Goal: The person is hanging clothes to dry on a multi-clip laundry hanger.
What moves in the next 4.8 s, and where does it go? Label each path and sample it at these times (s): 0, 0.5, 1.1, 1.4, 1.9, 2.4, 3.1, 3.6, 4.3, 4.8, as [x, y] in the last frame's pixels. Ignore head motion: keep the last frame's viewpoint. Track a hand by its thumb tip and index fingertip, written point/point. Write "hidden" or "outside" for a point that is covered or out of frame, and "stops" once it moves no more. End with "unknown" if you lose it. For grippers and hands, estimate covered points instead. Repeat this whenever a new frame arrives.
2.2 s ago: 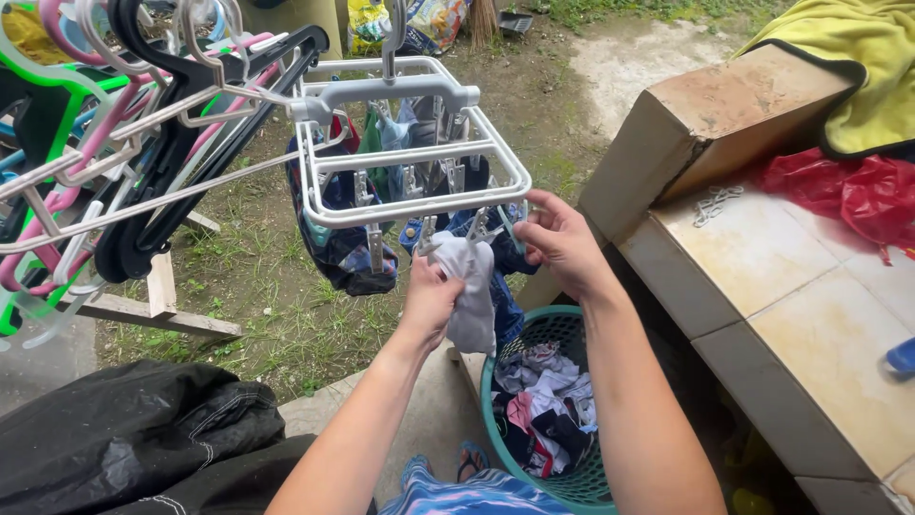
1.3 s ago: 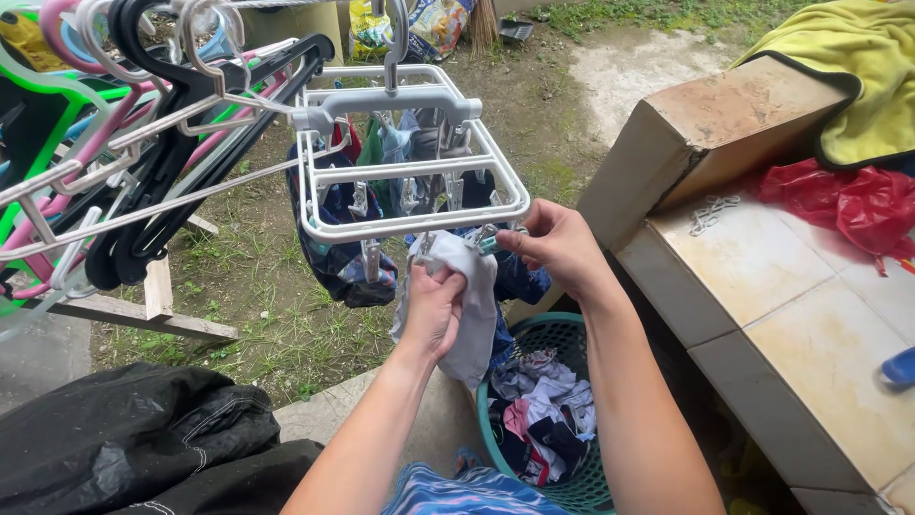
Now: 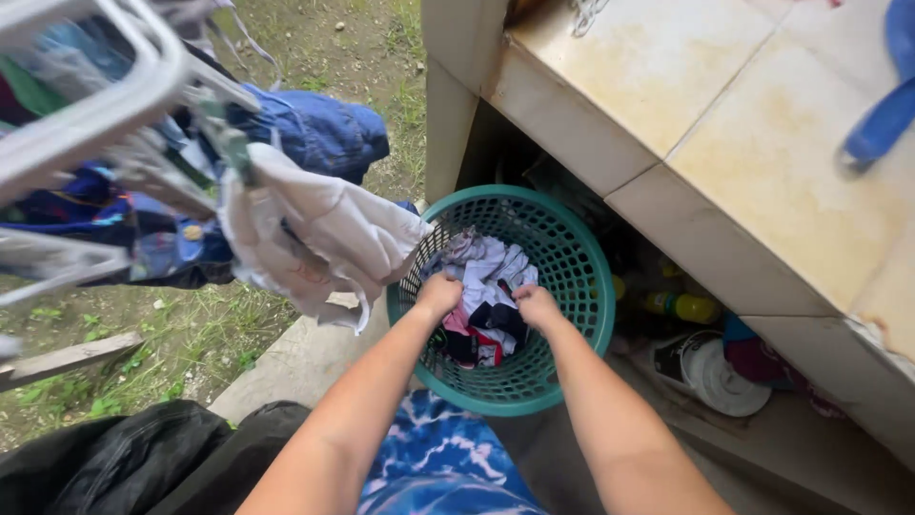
lavender shorts: [486, 279] [489, 295] [422, 340] [296, 371] [222, 298] [250, 308] [282, 230] stops
light blue underwear: hidden hidden [495, 304] [495, 304] [495, 304] [495, 304] [495, 304] [495, 304] [501, 286] [468, 269]
left hand: [461, 283]/[457, 282] [467, 313]/[464, 292] [426, 255]/[457, 280] [269, 335]/[294, 288] [130, 239]/[114, 244] [149, 242]/[150, 231] [312, 275]/[297, 272] [486, 300]/[473, 285] [482, 302]/[474, 290] [439, 240]/[445, 232]
right hand: [517, 300]/[511, 294] [487, 314]/[494, 314] [478, 218]/[488, 238] [244, 200]/[286, 214] [105, 135]/[114, 131] [126, 170]/[148, 122] [330, 225]/[319, 205] [527, 290]/[523, 280] [521, 305]/[522, 298] [518, 192]/[513, 182]

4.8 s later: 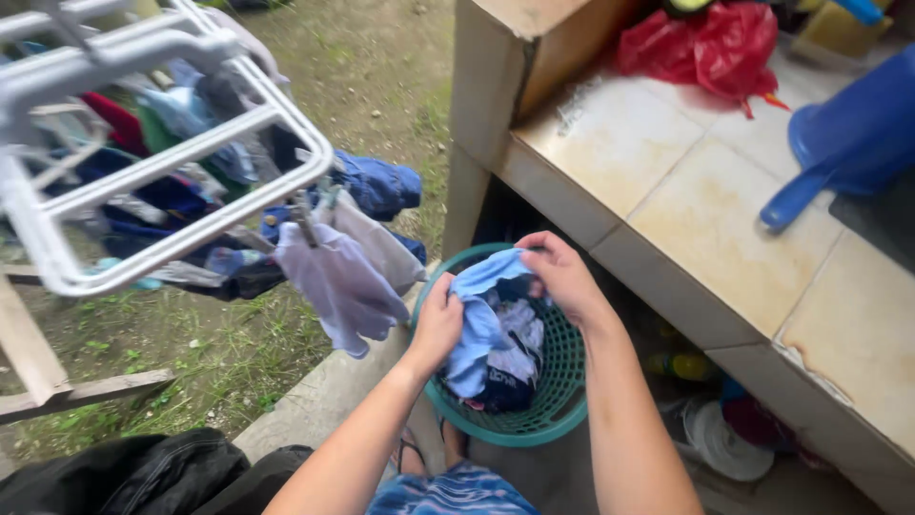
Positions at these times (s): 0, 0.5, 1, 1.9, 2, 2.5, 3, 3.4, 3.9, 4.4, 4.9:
light blue underwear: [479, 315] [318, 319] [205, 333] [234, 396] [223, 404] [248, 389] [276, 372] [270, 347] [258, 320] stops
left hand: [456, 295]/[461, 290] [278, 332]/[289, 298] [110, 348]/[138, 333] [145, 373]/[156, 373] [69, 384]/[88, 380] [165, 390]/[133, 380] [247, 314]/[256, 305] [241, 297]/[239, 278] [341, 335]/[340, 334] [466, 354]/[470, 354] [462, 369]/[463, 374]
right hand: [519, 258]/[516, 251] [355, 254]/[375, 267] [288, 265]/[257, 248] [281, 382]/[269, 356] [322, 361]/[310, 349] [250, 318]/[247, 314] [224, 258]/[220, 233] [223, 248]/[221, 246] [331, 312]/[323, 299] [493, 360]/[487, 352] [503, 387]/[495, 386]

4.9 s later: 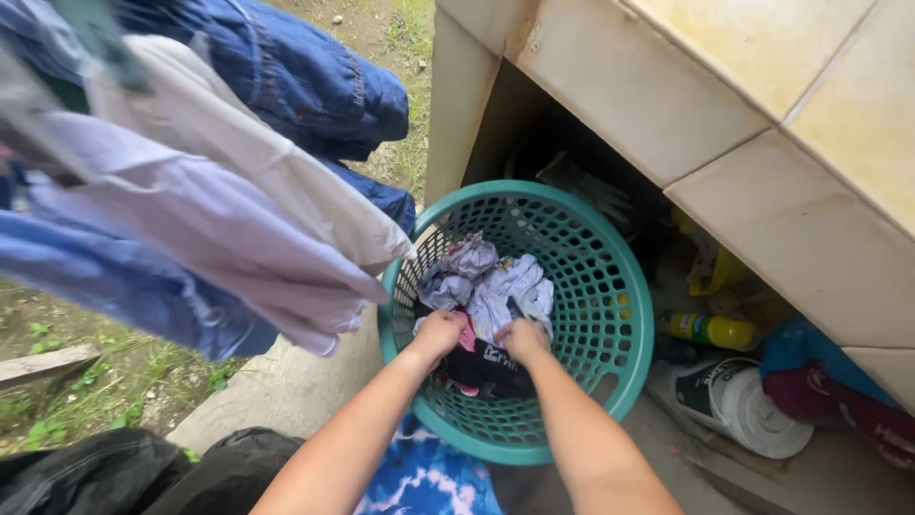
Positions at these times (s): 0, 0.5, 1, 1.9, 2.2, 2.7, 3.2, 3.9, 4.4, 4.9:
lavender underwear with yellow trim: [503, 300] [515, 292] [413, 309] [161, 444] [144, 415] [171, 433] outside outside [104, 404] [104, 404]
gray printed garment with black trim: hidden hidden [491, 380] [491, 380] [491, 380] [491, 380] [491, 380] [491, 380] [488, 370] [485, 360]
left hand: [463, 324]/[464, 329] [493, 349]/[493, 298] [376, 342]/[337, 290] outside outside outside outside outside [38, 440]/[25, 456] [463, 341]/[458, 335]
right hand: [509, 341]/[499, 339] [539, 285]/[522, 267] [434, 292]/[416, 256] [79, 472]/[33, 502] [174, 406]/[83, 403] [208, 383]/[166, 394] outside outside [110, 381]/[99, 330] [486, 349]/[481, 339]

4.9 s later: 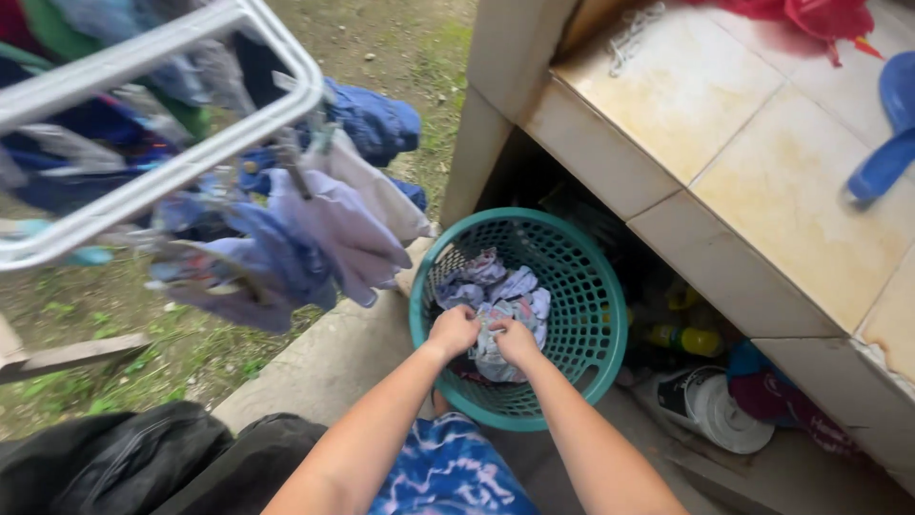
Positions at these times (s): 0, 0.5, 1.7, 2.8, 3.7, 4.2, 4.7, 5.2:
gray printed garment with black trim: [493, 340] [493, 344] [54, 468] [201, 411] [298, 418] stops
left hand: [477, 321]/[472, 316] [480, 356]/[480, 305] outside [204, 355]/[199, 348] [300, 395]/[305, 396] [346, 390]/[342, 385] [362, 387]/[354, 384] [367, 427]/[367, 424]
right hand: [493, 333]/[489, 325] [500, 356]/[496, 346] [128, 307]/[138, 248] [96, 266]/[97, 281] [234, 406]/[236, 402] [354, 374]/[360, 372] [371, 364]/[369, 355] [358, 370]/[351, 365]

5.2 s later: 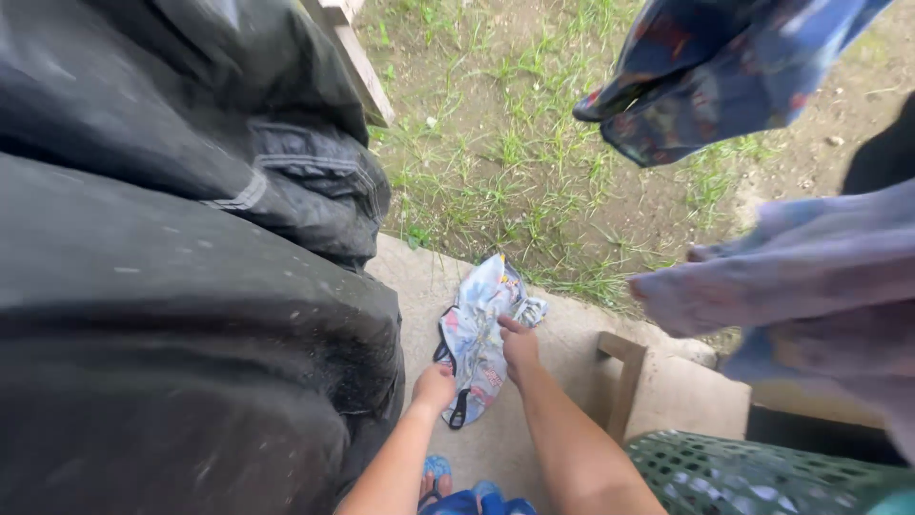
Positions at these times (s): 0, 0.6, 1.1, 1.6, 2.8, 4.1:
gray printed garment with black trim: [482, 336] [490, 332] [485, 346] outside hidden hidden
left hand: [446, 373]/[447, 369] [474, 338]/[472, 331] [464, 354]/[462, 352] [385, 298]/[429, 296] [515, 100]/outside unknown
right hand: [499, 328]/[497, 316] [502, 336]/[508, 316] [512, 324]/[511, 321] [473, 364]/[514, 316] outside/[801, 96] unknown

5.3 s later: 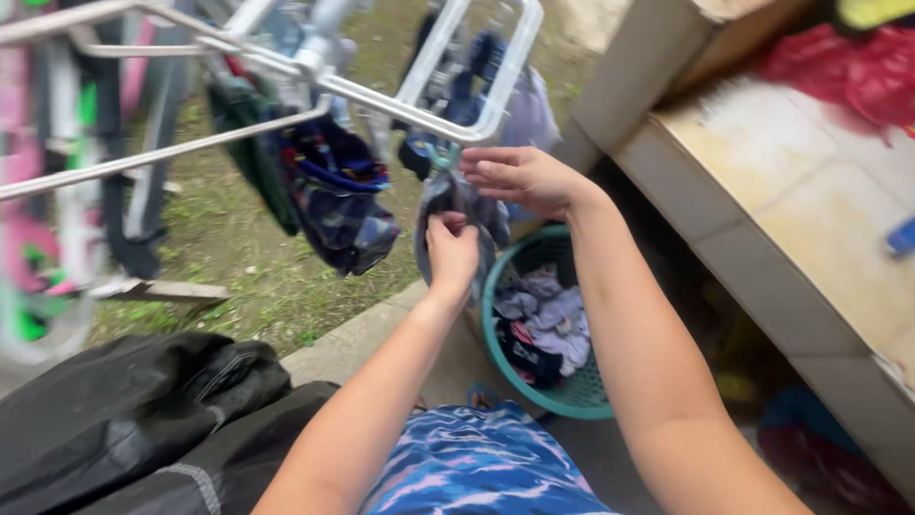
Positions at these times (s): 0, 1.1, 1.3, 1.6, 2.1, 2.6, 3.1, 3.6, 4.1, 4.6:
gray printed garment with black trim: [460, 215] [411, 239] stops
lavender patterned underwear: [565, 318] [565, 318] [555, 310] [579, 300] [517, 278] [399, 366] [319, 327] [349, 267] [324, 265] [363, 251]
left hand: [468, 225]/[449, 214] [531, 321]/[528, 316] [533, 321]/[528, 317] [547, 320]/[533, 277] [502, 261]/[509, 252] [362, 322]/[358, 289] [269, 272]/[291, 294] [302, 234]/[308, 224] [293, 187]/[291, 187] [316, 187]/[297, 191]
right hand: [485, 165]/[469, 158] [536, 326]/[535, 316] [544, 315]/[545, 309] [597, 282]/[597, 289] [540, 270]/[522, 261] [403, 337]/[381, 333] [328, 261]/[340, 268] [334, 178]/[375, 142] [323, 160]/[340, 150] [347, 196]/[353, 157]

